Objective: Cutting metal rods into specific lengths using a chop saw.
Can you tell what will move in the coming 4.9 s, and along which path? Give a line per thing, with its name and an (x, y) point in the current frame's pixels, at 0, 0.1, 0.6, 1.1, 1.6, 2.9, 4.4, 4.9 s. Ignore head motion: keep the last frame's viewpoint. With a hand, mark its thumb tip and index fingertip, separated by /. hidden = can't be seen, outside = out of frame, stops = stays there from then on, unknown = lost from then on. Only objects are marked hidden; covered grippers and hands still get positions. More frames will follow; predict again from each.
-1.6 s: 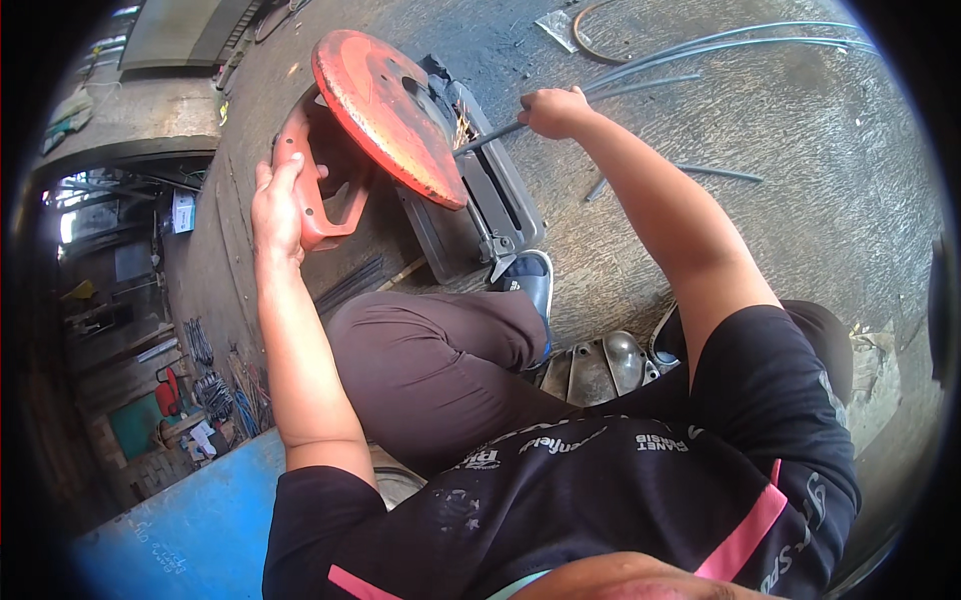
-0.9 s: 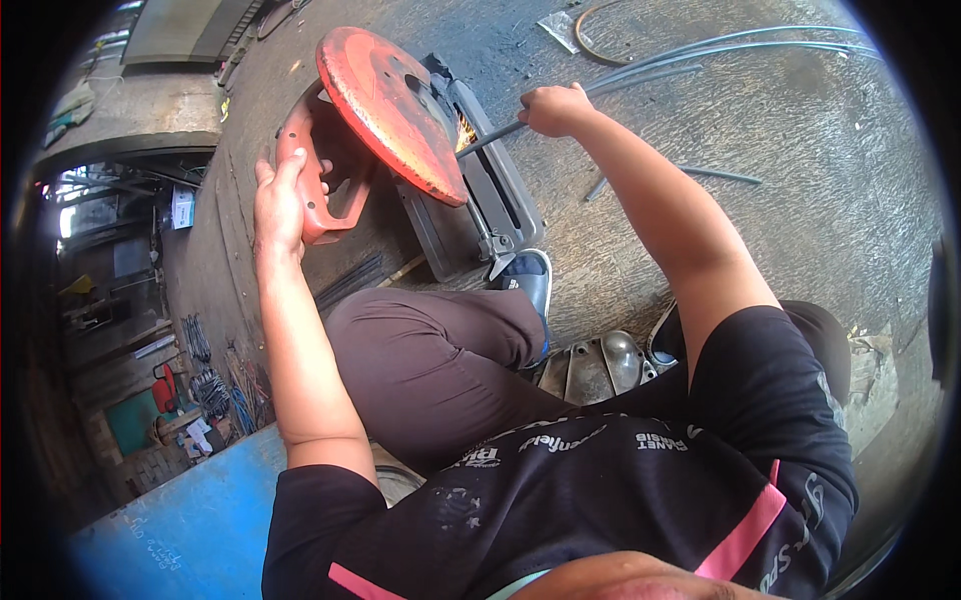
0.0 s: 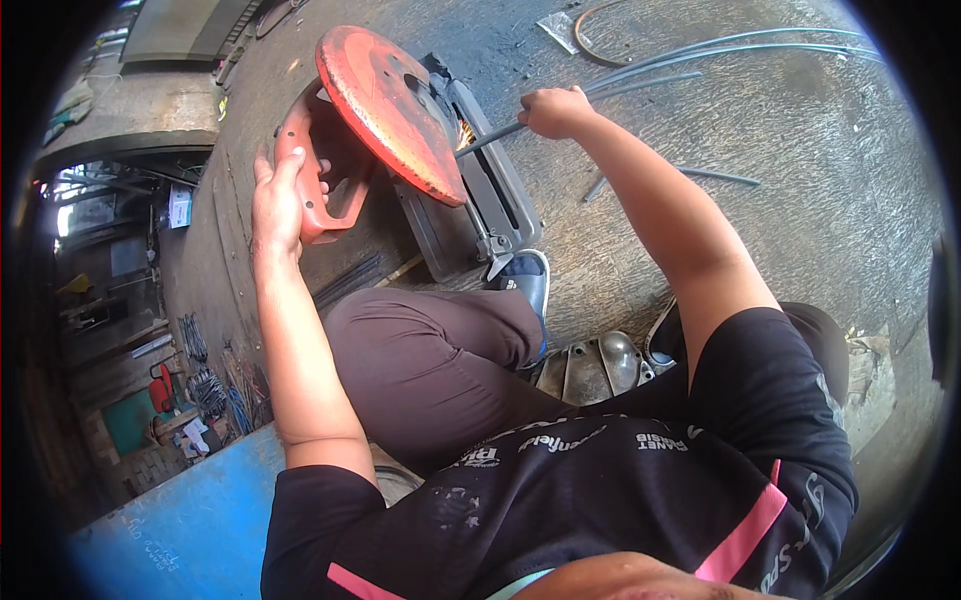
left hand: (303, 149)/(267, 150) (302, 150)/(268, 149) (303, 149)/(269, 146) (301, 150)/(273, 146) (301, 150)/(275, 144) stops

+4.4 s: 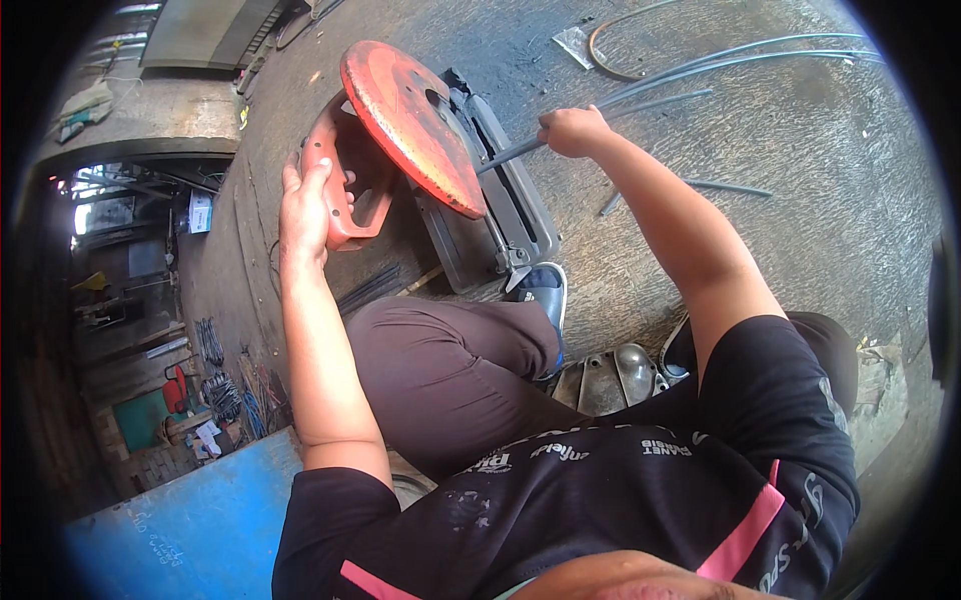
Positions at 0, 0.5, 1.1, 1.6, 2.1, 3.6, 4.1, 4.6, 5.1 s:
orange chop saw head with handle and blade guard: (393, 139) (393, 138) (397, 135) (390, 118) stops
small bunch of short gray metal rods: (584, 124) (585, 123) (607, 47) (473, 178) (428, 192) hidden (378, 111) (344, 119) (149, 265)
left hand: (323, 160)/(310, 150) (325, 160)/(307, 151) (329, 140)/(284, 139) (402, 200)/(428, 142) (359, 209)/(358, 194) (175, 301)/(177, 191) (180, 305)/(180, 200) (188, 292)/(187, 200) (122, 332)/(129, 310)
right hand: (544, 137)/(547, 133) (543, 138)/(547, 133) (588, 29)/(596, 53) (463, 138)/(456, 196) (462, 275)/(467, 239) unknown

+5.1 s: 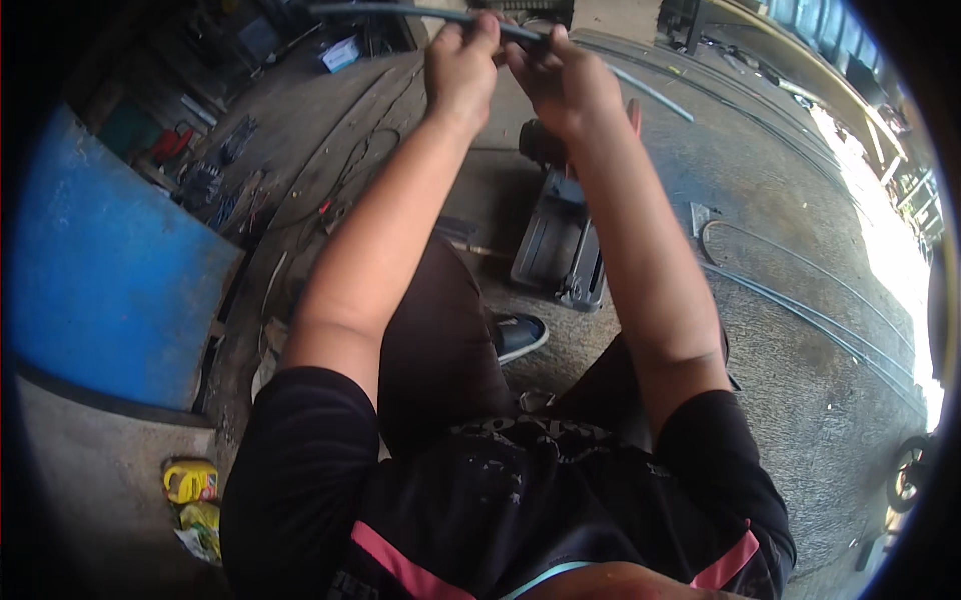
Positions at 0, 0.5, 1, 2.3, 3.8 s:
small bunch of short gray metal rods: (510, 31) (355, 125) (395, 177) (400, 195) (407, 194)
left hand: (484, 17)/(498, 22) (337, 113)/(344, 118) (405, 191)/(403, 197) (414, 214)/(404, 222) (405, 227)/(404, 238)
right hand: (562, 36)/(532, 44) (392, 143)/(406, 139) (454, 213)/(454, 213) (461, 221)/(459, 223) (478, 229)/(481, 226)

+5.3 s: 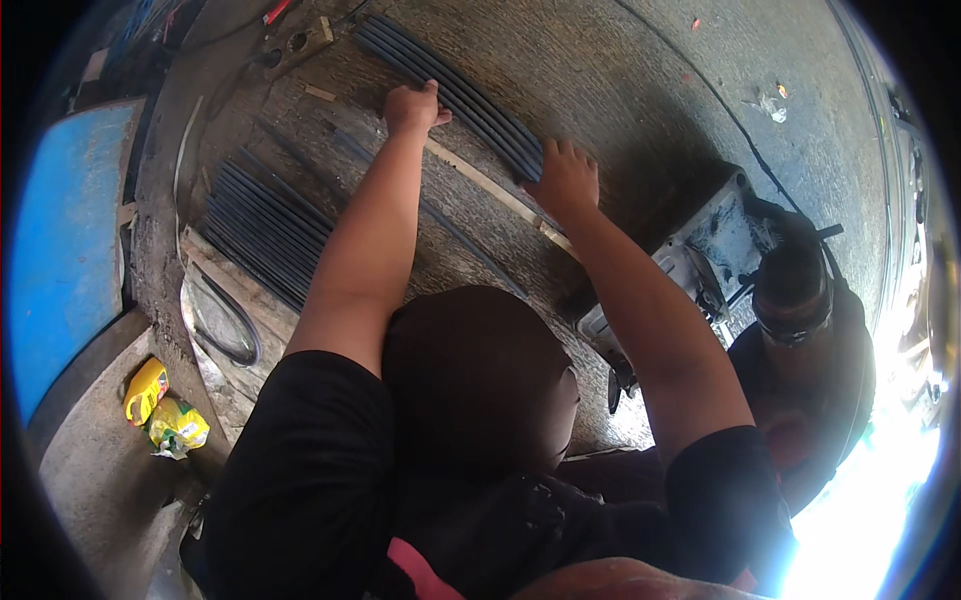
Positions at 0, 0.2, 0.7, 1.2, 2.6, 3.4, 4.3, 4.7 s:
single short gray metal rod: (428, 208) (428, 208) (428, 208) (428, 208) (690, 254) (678, 283) stops
metal vise crank handle: (613, 390) (613, 390) (613, 390) hidden hidden (614, 370) (621, 395) (615, 368)
left hand: (434, 83)/(430, 95) (434, 84)/(427, 95) (434, 82)/(417, 92) (396, 113)/(377, 124) (683, 168)/(675, 159) (671, 208)/(667, 207) (663, 217)/(662, 210) (667, 221)/(669, 208)
right hand: (526, 187)/(548, 146) (530, 185)/(547, 145) (534, 184)/(549, 140) (466, 212)/(477, 191) (631, 336)/(645, 323) (620, 337)/(612, 332) (602, 365)/(613, 357) (593, 388)/(597, 385)

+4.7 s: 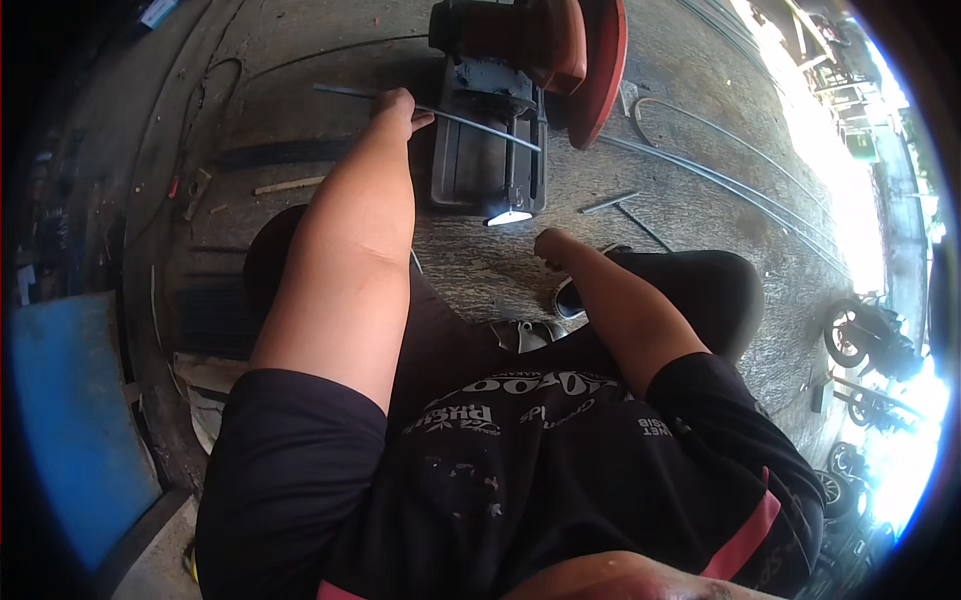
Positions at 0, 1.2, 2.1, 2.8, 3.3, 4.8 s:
single short gray metal rod: (429, 109) (429, 107) (462, 175) stops
left hand: (401, 95)/(407, 94) (402, 91)/(407, 89) (429, 169)/(432, 172) (417, 174)/(429, 179) stops
right hand: (536, 264)/(539, 262) (512, 242)/(502, 230) (515, 249)/(509, 249) (511, 239)/(504, 231) (504, 255)/(489, 253) (519, 228)/(550, 224)

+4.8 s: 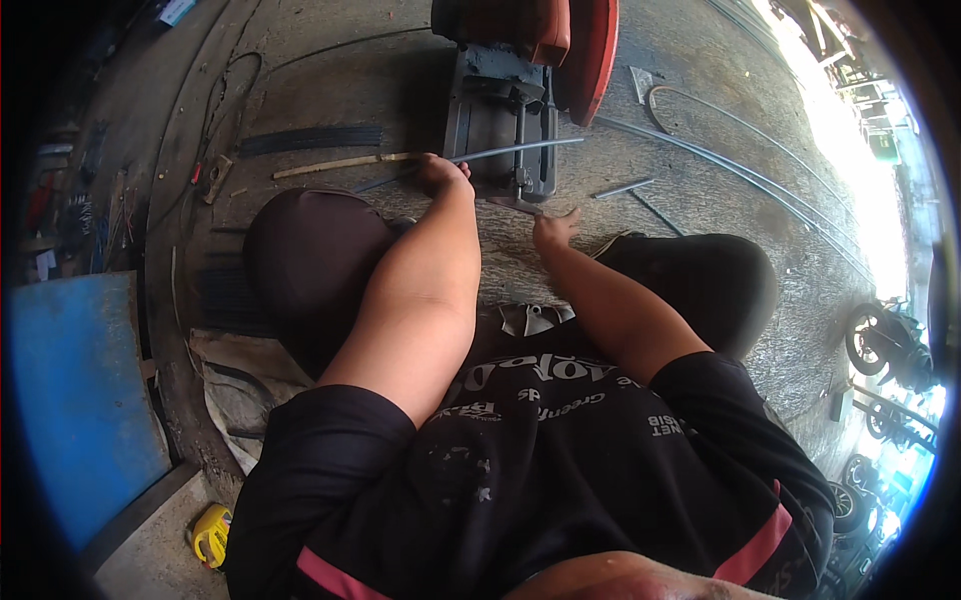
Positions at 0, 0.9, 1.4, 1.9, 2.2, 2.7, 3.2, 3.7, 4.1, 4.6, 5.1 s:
single short gray metal rod: (467, 157) (473, 159) (472, 159) (470, 159) (468, 160) (469, 160) (465, 146) (442, 86) (434, 74) (426, 106) (436, 112)
left hand: (427, 157)/(439, 158) (434, 154)/(444, 158) (434, 155)/(446, 159) (434, 156)/(445, 157) (432, 157)/(442, 157) (433, 156)/(443, 157) (427, 141)/(443, 144) (414, 72)/(427, 84) (417, 63)/(410, 73) (406, 90)/(401, 101) (403, 105)/(411, 112)
right hand: (531, 212)/(563, 209) (474, 259)/(465, 258) (504, 261)/(501, 249) (541, 254)/(542, 243) (495, 268)/(495, 253) (521, 242)/(524, 231) (529, 265)/(525, 258) (532, 247)/(533, 251) (598, 198)/(599, 201) (610, 127)/(605, 138) (607, 126)/(602, 129)

